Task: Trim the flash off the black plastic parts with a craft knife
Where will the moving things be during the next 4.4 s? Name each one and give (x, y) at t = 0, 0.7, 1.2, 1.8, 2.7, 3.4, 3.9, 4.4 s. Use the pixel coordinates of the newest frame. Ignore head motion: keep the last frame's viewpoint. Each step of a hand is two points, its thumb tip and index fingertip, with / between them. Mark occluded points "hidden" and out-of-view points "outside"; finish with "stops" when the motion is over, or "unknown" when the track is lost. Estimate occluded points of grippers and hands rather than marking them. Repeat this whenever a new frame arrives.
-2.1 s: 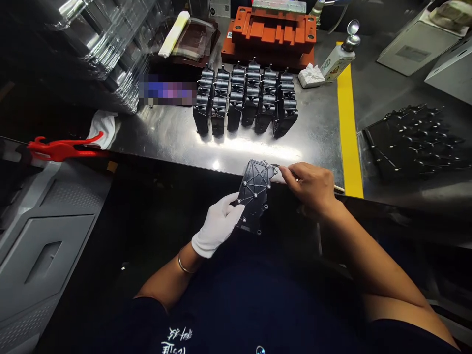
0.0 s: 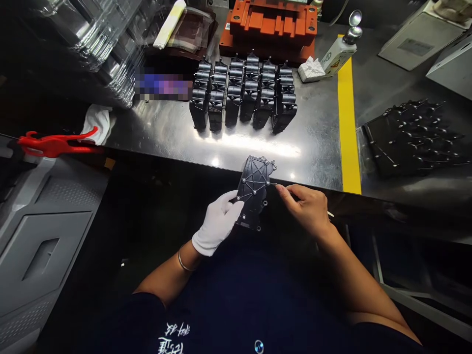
black ribbed plastic part: (254, 192) (257, 208) (239, 196) (219, 218) (216, 208) (189, 191) (191, 204) (134, 193)
slim craft knife: (301, 199) (303, 185) (281, 213) (246, 226) (278, 217) (236, 208) (238, 211) (243, 206)
left hand: (244, 202)/(241, 193) (242, 218)/(246, 209) (241, 219)/(242, 201) (215, 216)/(213, 201) (225, 218)/(220, 208) (217, 193)/(188, 182) (227, 199)/(185, 184) (188, 192)/(154, 182)
right hand: (278, 186)/(282, 198) (283, 188)/(283, 187) (268, 200)/(268, 206) (241, 228)/(234, 227) (254, 214)/(252, 198) (238, 209)/(234, 212) (236, 210)/(232, 211) (245, 205)/(240, 206)

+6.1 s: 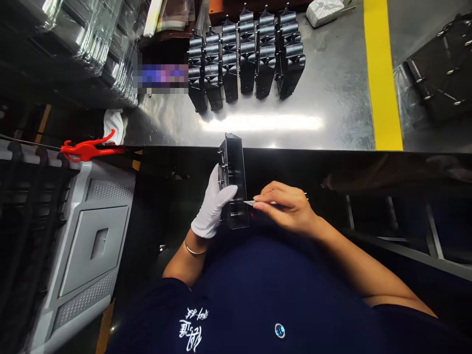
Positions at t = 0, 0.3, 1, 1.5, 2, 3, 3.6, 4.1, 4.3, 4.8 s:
black ribbed plastic part: hidden (247, 197) (236, 219) (238, 216) (247, 205) (252, 190) (254, 191) (252, 196) (255, 200) (257, 204)
slim craft knife: (265, 202) (290, 155) (311, 177) (292, 176) (281, 175) (305, 180) (305, 182) (307, 186) (309, 185) (303, 189)
right hand: (257, 204)/(254, 204) (277, 159)/(276, 163) (290, 196)/(285, 195) (279, 182)/(277, 182) (274, 172)/(267, 177) (268, 198)/(287, 197) (269, 200)/(290, 201) (283, 187)/(286, 196) (281, 186)/(287, 195) (282, 203)/(306, 210)

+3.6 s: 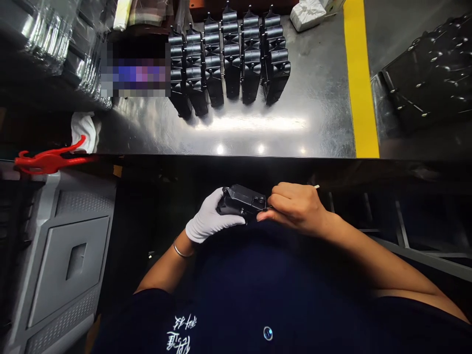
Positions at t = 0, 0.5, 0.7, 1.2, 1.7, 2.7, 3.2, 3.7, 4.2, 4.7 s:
black ribbed plastic part: (242, 202) (240, 208) (243, 212) (245, 217) (239, 214) (240, 204) (221, 196) (228, 201) (228, 213) (227, 207)
slim craft knife: (291, 196) (293, 199) (295, 197) (289, 203) (279, 204) (267, 196) (259, 200) (257, 198) (268, 186) (258, 199)
left hand: (246, 221)/(236, 195) (240, 215)/(239, 198) (240, 218)/(240, 208) (242, 221)/(245, 212) (239, 225)/(242, 211) (228, 199)/(218, 180) (219, 194)/(224, 190) (228, 198)/(234, 194) (225, 208)/(231, 201) (228, 209)/(232, 204)
right hand: (256, 216)/(278, 212) (270, 200)/(274, 207) (268, 198)/(274, 206) (269, 219)/(293, 223) (256, 235)/(273, 218) (250, 199)/(256, 201) (254, 186)/(246, 189) (253, 198)/(255, 200) (264, 186)/(266, 193) (256, 199)/(257, 204)

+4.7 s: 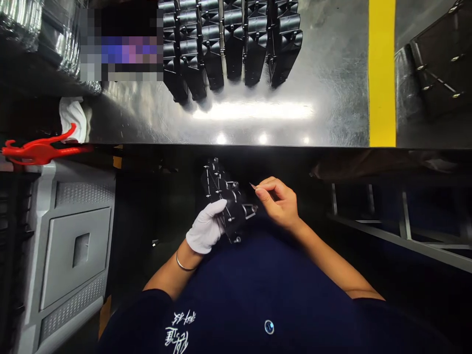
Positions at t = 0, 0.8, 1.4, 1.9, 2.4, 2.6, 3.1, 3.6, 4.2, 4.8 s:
black ribbed plastic part: (227, 200) (227, 195) (229, 195) (246, 210) (224, 186) (226, 186) (220, 193) (224, 193) (228, 197) (234, 201)
slim craft knife: (260, 192) (275, 205) (274, 204) (292, 191) (279, 189) (277, 187) (265, 203) (274, 200) (273, 185) (283, 188)
left hand: (229, 202)/(232, 196) (232, 202)/(236, 194) (233, 197)/(235, 192) (235, 202)/(244, 198) (227, 187)/(230, 178) (228, 188)/(234, 177) (223, 209)/(229, 190) (230, 206)/(236, 194) (224, 198)/(228, 186) (229, 201)/(242, 190)
right hand: (258, 191)/(259, 197) (254, 228)/(270, 220) (255, 214)/(275, 216) (274, 209)/(270, 180) (261, 189)/(254, 186) (259, 186)/(258, 191) (259, 208)/(256, 207) (249, 222)/(268, 211) (259, 189)/(260, 193) (264, 203)/(268, 208)

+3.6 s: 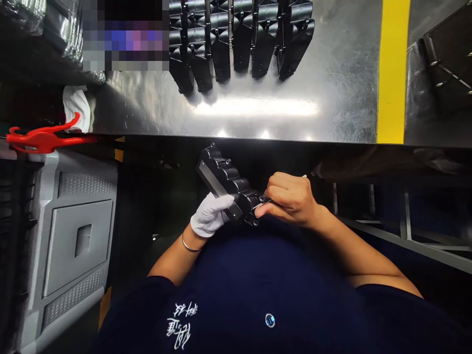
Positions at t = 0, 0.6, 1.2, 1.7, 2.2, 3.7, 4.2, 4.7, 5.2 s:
black ribbed plastic part: (229, 186) (232, 190) (238, 195) (227, 181) (227, 181) (226, 182) (229, 185) (227, 184) (230, 188)
slim craft knife: (280, 193) (279, 178) (289, 181) (270, 174) (264, 182) (265, 177) (272, 187) (268, 184) (272, 171)
left hand: (234, 198)/(241, 188) (228, 191)/(232, 179) (233, 195)/(247, 184) (218, 181)/(225, 166) (227, 183)/(234, 169) (227, 191)/(227, 181) (232, 188)/(234, 172) (235, 187)/(232, 187) (229, 193)/(230, 189)
right hand: (255, 214)/(273, 205) (265, 181)/(266, 186) (269, 196)/(273, 201) (269, 173)/(254, 182) (253, 179)/(248, 185) (264, 171)/(256, 177) (265, 187)/(256, 196) (260, 182)/(253, 187) (271, 170)/(264, 174)

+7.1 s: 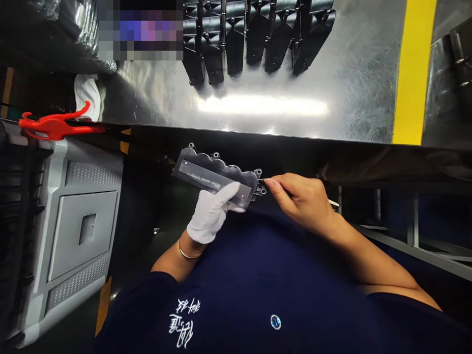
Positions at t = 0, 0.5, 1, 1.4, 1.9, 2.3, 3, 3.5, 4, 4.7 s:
black ribbed plastic part: (218, 178) (220, 178) (220, 178) (233, 181) (247, 189) (246, 187) (267, 174) (253, 205) (257, 200) (254, 204)
slim craft knife: (296, 191) (298, 191) (300, 191) (312, 191) (316, 182) (314, 183) (290, 173) (295, 189) (285, 182) (282, 197)
left hand: (239, 183)/(234, 170) (241, 182)/(235, 168) (241, 181)/(238, 175) (249, 188)/(250, 179) (251, 190)/(260, 191) (250, 186)/(257, 189) (253, 178)/(254, 181) (257, 182)/(250, 194) (253, 180)/(246, 192) (254, 180)/(245, 191)
right hand: (267, 182)/(267, 190) (268, 181)/(270, 192) (267, 181)/(272, 193) (275, 209)/(287, 207) (271, 214)/(294, 202) (269, 211)/(296, 204) (264, 191)/(267, 166) (272, 189)/(265, 192) (281, 174)/(275, 187) (275, 193)/(278, 208)

